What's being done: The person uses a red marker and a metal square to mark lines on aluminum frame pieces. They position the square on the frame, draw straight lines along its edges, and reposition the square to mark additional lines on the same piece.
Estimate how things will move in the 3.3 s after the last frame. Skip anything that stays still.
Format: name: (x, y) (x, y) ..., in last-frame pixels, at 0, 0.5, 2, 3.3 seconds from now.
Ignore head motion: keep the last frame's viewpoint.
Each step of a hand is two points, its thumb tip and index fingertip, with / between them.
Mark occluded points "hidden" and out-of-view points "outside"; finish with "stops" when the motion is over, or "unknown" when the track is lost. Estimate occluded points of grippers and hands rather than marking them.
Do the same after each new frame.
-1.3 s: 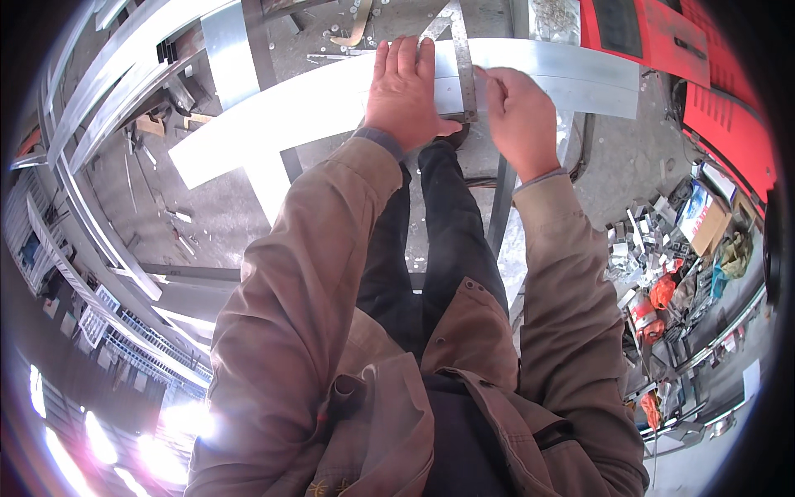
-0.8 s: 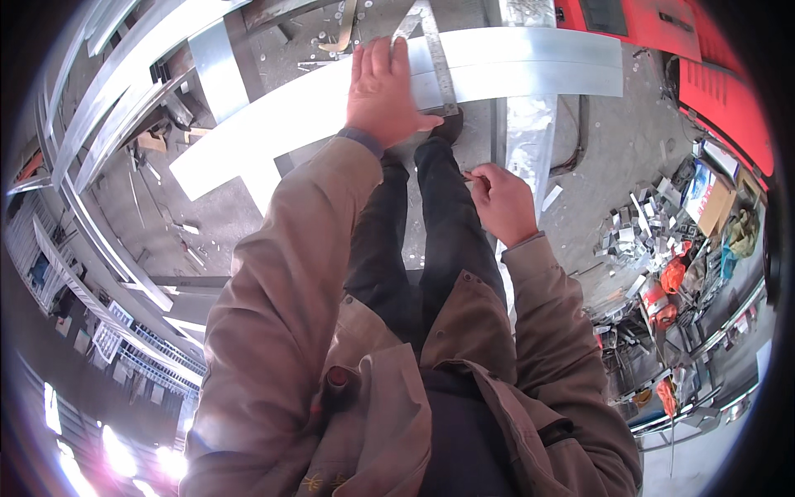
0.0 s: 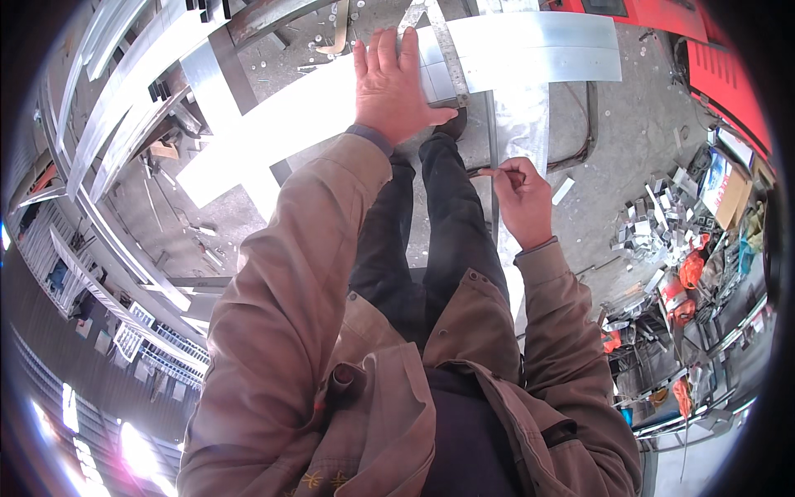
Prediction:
red marker: (489, 171) (488, 171) (464, 39) (510, 148)
right hand: (496, 173)/(498, 173) (495, 171)/(498, 171) (471, 43)/(467, 41) (517, 153)/(516, 149)

